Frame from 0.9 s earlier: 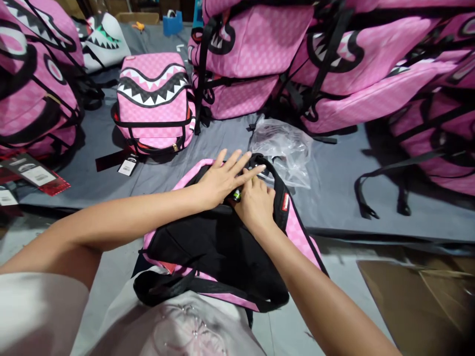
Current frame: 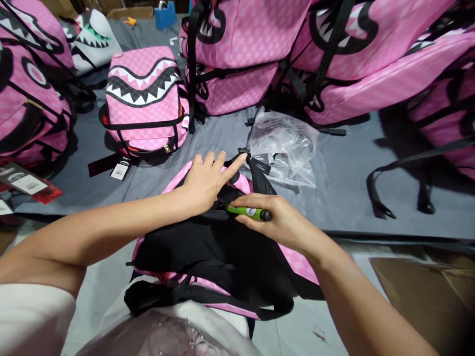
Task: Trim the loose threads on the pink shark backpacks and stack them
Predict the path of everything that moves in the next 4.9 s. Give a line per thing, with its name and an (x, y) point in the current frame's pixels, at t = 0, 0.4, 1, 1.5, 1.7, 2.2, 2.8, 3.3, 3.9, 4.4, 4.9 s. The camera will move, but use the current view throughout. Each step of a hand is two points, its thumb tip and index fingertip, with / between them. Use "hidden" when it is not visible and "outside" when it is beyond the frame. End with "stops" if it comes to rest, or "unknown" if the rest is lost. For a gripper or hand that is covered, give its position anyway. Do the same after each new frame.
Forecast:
pink shark backpack with black back panel: (223, 247) (217, 240) (214, 241) (213, 242) (214, 241) (216, 238) (220, 242) (223, 246) (234, 251) (238, 249) (235, 246)
green pen-shaped thread trimmer: (249, 212) (239, 217) (233, 214) (237, 215) (236, 213) (237, 214) (232, 213) (233, 213) (219, 211) (220, 213) (215, 209)
left hand: (218, 192)/(244, 155) (216, 188)/(242, 156) (217, 184)/(239, 157) (217, 186)/(239, 157) (217, 185)/(239, 157) (217, 185)/(239, 157) (216, 188)/(239, 158) (215, 188)/(240, 158) (193, 203)/(219, 151) (188, 191)/(219, 157) (186, 189)/(218, 157)
right hand: (235, 212)/(226, 205) (229, 215)/(220, 207) (220, 208)/(219, 205) (227, 213)/(217, 204) (227, 211)/(217, 204) (225, 210)/(218, 204) (223, 211)/(219, 204) (223, 210)/(220, 204) (210, 211)/(206, 202) (212, 212)/(206, 203) (203, 207)/(199, 198)

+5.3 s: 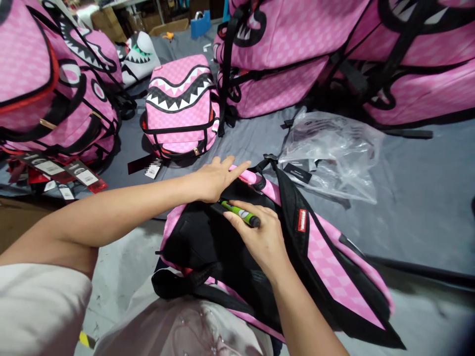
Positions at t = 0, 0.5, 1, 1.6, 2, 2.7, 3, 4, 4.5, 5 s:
pink shark backpack with black back panel: (260, 257) (259, 255) (254, 253) (254, 254) (254, 253) (246, 246) (247, 246) (244, 259) (243, 253) (248, 268)
green pen-shaped thread trimmer: (243, 214) (242, 216) (239, 215) (242, 215) (242, 214) (364, 177) (306, 170) (346, 180) (336, 172) (379, 193)
small black label card: hidden hidden hidden hidden hidden (300, 169) (306, 169) (325, 169) (319, 165) (364, 180)
left hand: (214, 191)/(249, 162) (215, 192)/(248, 163) (214, 190)/(248, 163) (215, 191)/(247, 163) (215, 190)/(248, 163) (214, 188)/(247, 162) (214, 189)/(247, 162) (219, 193)/(246, 164) (222, 192)/(248, 165) (255, 171)/(255, 151)
right hand: (226, 211)/(226, 203) (230, 214)/(224, 204) (230, 213)/(224, 204) (229, 213)/(223, 204) (230, 213)/(225, 204) (342, 173)/(331, 165) (298, 177)/(305, 170) (343, 183)/(339, 183) (324, 173)/(334, 169) (367, 188)/(343, 176)

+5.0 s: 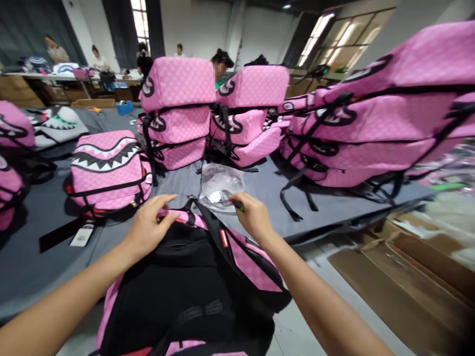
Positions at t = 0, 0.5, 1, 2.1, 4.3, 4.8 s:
pink shark backpack with black back panel: (189, 287) (183, 305) (184, 296) (184, 298) (179, 35) (179, 35)
pink shark backpack with black back panel: (109, 173) (109, 173) (109, 173) (109, 173) (114, 173) (91, 173)
green pen-shaped thread trimmer: (241, 207) (215, 245) (181, 247) hidden hidden hidden
small black label card: (235, 202) (192, 229) hidden hidden hidden hidden
left hand: (178, 211)/(177, 198) (188, 239)/(183, 239) (154, 264)/(144, 228) (148, 259)/(142, 232) (143, 205)/(134, 181) (22, 170)/(20, 149)
right hand: (236, 206)/(227, 201) (196, 238)/(198, 243) (189, 246)/(177, 248) (193, 244)/(188, 248) unknown

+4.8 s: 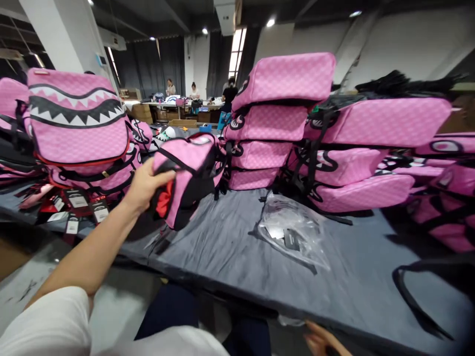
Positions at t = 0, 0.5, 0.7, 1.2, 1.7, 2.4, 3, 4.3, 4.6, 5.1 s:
pink shark backpack with black back panel: (187, 178) (200, 277) (197, 279) (202, 272) (217, 264) (214, 242) (213, 238) (220, 234) stops
green pen-shaped thread trimmer: hidden (246, 286) (248, 289) (251, 295) (256, 300) (270, 271) (269, 274) (269, 263) stops
left hand: (175, 172)/(171, 160) (174, 332)/(175, 343) (195, 299)/(202, 275) (234, 265)/(240, 254) (247, 238)/(236, 225) (240, 257)/(242, 247) (238, 258)/(240, 256) stops

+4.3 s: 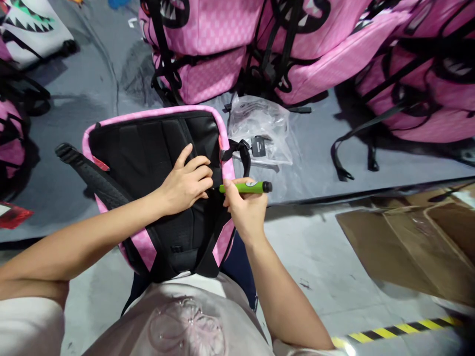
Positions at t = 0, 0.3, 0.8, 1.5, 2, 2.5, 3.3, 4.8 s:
pink shark backpack with black back panel: (163, 190) (164, 189) (166, 192) (168, 198) (170, 210) (194, 252) (184, 257) (196, 236)
green pen-shaped thread trimmer: (246, 187) (246, 184) (247, 188) (249, 190) (242, 196) (290, 313) (211, 241) (229, 220)
left hand: (210, 191)/(207, 186) (210, 191)/(208, 186) (210, 192)/(208, 187) (210, 191)/(207, 186) (211, 194)/(207, 185) (203, 233)/(176, 211) (176, 199)/(187, 170) (189, 182)/(197, 145)
right hand: (228, 179)/(229, 188) (227, 178)/(228, 187) (225, 181)/(227, 189) (227, 183)/(229, 186) (226, 186)/(227, 191) (252, 269)/(260, 258) (201, 221)/(193, 218) (213, 213)/(214, 196)

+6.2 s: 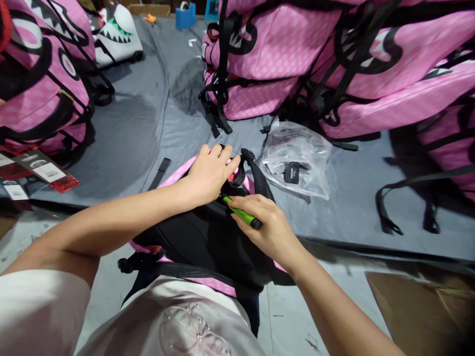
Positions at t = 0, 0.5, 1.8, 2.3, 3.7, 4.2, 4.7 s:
pink shark backpack with black back panel: (208, 229) (208, 231) (217, 233) (223, 244) (230, 244) stops
green pen-shaped thread trimmer: (241, 212) (244, 214) (242, 214) (232, 214) (217, 208) stops
left hand: (222, 183)/(239, 156) (223, 181)/(238, 157) (221, 182)/(239, 157) (202, 196)/(241, 152) (193, 181)/(218, 142) stops
right hand: (235, 213)/(226, 206) (234, 213)/(224, 208) (233, 212)/(228, 204) (224, 211)/(221, 202) (210, 208)/(206, 198) stops

